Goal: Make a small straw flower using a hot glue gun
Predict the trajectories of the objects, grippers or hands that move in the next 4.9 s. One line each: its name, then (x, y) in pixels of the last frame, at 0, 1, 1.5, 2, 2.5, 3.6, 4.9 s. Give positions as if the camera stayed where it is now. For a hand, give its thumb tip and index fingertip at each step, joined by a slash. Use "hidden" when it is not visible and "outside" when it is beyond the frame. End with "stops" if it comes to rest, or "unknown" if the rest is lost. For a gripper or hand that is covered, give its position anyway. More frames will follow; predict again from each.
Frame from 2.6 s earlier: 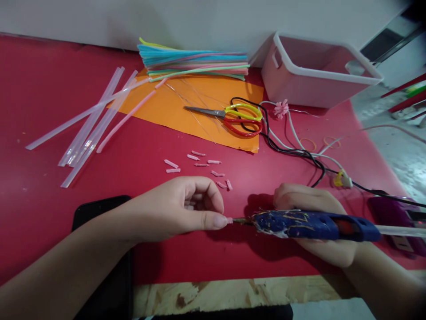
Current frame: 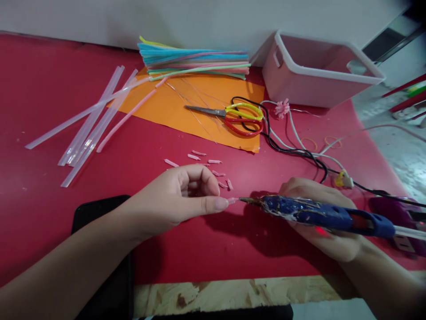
blue hot glue gun: (319, 214) (314, 220) (314, 221) (314, 222) (316, 223) (315, 223) (320, 213)
short pink straw piece: (232, 201) (232, 211) (230, 210) (231, 213) (231, 212) (232, 217) (195, 163)
left hand: (234, 210)/(214, 198) (235, 214)/(216, 207) (233, 212)/(217, 205) (234, 216)/(217, 208) (234, 217)/(215, 208) (235, 218)/(217, 210) (189, 164)/(187, 162)
right hand: (285, 215)/(283, 214) (283, 221)/(279, 219) (285, 225)/(282, 221) (286, 228)/(282, 222) (288, 228)/(282, 222) (287, 229)/(283, 224) (286, 215)/(286, 215)

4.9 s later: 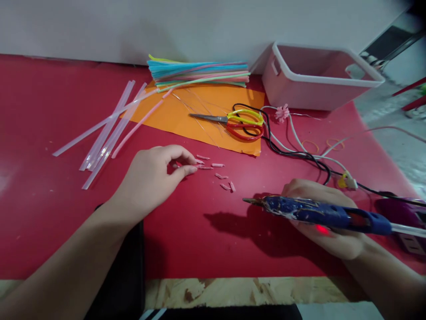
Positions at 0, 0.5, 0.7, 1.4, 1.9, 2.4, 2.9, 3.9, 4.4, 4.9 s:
blue hot glue gun: (319, 213) (319, 214) (319, 215) (316, 213) (314, 214) (310, 213) (308, 214) (307, 209) (312, 207) (311, 208)
short pink straw piece: (200, 166) (202, 175) (201, 174) hidden hidden hidden hidden hidden hidden hidden
short pink straw piece: (179, 167) (179, 167) (179, 167) (203, 168) (226, 191) (232, 199) (231, 202) (232, 195) stops
left hand: (195, 167)/(193, 166) (199, 169)/(198, 171) (180, 157)/(187, 155) (205, 168)/(203, 160) (226, 194)/(226, 193) (229, 203)/(222, 189) (230, 206)/(220, 192) (235, 199)/(225, 185) (233, 195)/(228, 198) (233, 197)/(229, 199)
right hand: (287, 215)/(287, 216) (289, 217)/(288, 218) (288, 215)/(287, 218) (285, 214)/(285, 216) (283, 214)/(282, 215) (282, 215)/(279, 215) (282, 216)/(279, 216) (280, 212)/(282, 214) stops

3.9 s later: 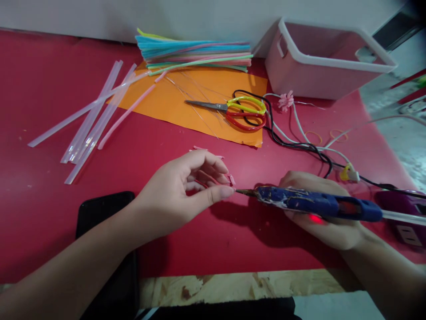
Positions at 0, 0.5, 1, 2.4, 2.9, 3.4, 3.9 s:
blue hot glue gun: (311, 203) (317, 201) (316, 202) (319, 201) stops
left hand: (236, 193)/(225, 178) (233, 190)/(227, 192) stops

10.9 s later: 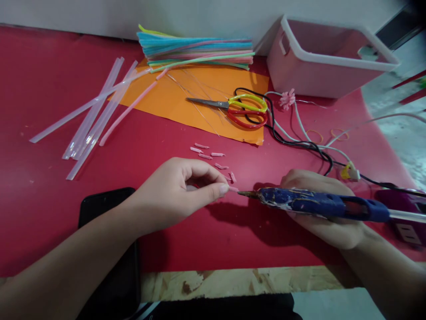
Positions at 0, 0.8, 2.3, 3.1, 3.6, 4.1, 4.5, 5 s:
blue hot glue gun: (316, 204) (314, 203) (316, 200) (316, 202) (315, 201) (315, 202) (315, 186) (321, 190)
short pink straw piece: (233, 188) (234, 189) (234, 187) (233, 187) (234, 188) (233, 188) (199, 151) (188, 153)
left hand: (231, 188)/(227, 194) (232, 190)/(229, 196) (230, 188)/(228, 194) (229, 187)/(227, 194) (231, 188)/(226, 195) (231, 188)/(227, 194) (196, 153)/(192, 155) (181, 150)/(179, 156)
right hand: (284, 205)/(285, 209) (284, 203)/(283, 207) (285, 203)/(289, 207) (284, 203)/(284, 206) (284, 202)/(287, 207) (285, 204)/(287, 208) (285, 191)/(297, 197) (288, 194)/(299, 202)

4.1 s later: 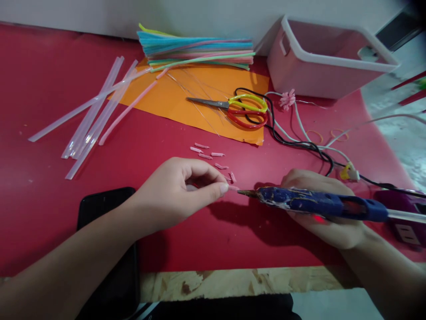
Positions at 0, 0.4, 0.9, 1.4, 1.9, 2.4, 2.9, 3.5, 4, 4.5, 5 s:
blue hot glue gun: (315, 203) (315, 186) (321, 190) (317, 189) (318, 198) (317, 200) (313, 205) (308, 205) stops
short pink straw piece: (233, 188) (199, 151) (188, 153) stops
short pink straw piece: hidden hidden (182, 163) (199, 168) (222, 175) (219, 170) (230, 192) (229, 195) (229, 191) (230, 195) (230, 198)
left hand: (231, 188)/(227, 194) (196, 153)/(192, 155) (181, 150)/(179, 156) (178, 165)/(177, 166) (225, 176)/(222, 169) (222, 174)/(213, 169) (224, 193)/(202, 190) (223, 197)/(193, 190) (219, 191)/(196, 195) (221, 195)/(194, 193) (221, 199)/(195, 196)
right hand: (285, 205)/(287, 208) (285, 191)/(298, 198) (288, 194)/(299, 203) (287, 194)/(295, 201) (285, 196)/(294, 204) (286, 202)/(291, 205) (287, 207)/(287, 209) (287, 209)/(288, 212) stops

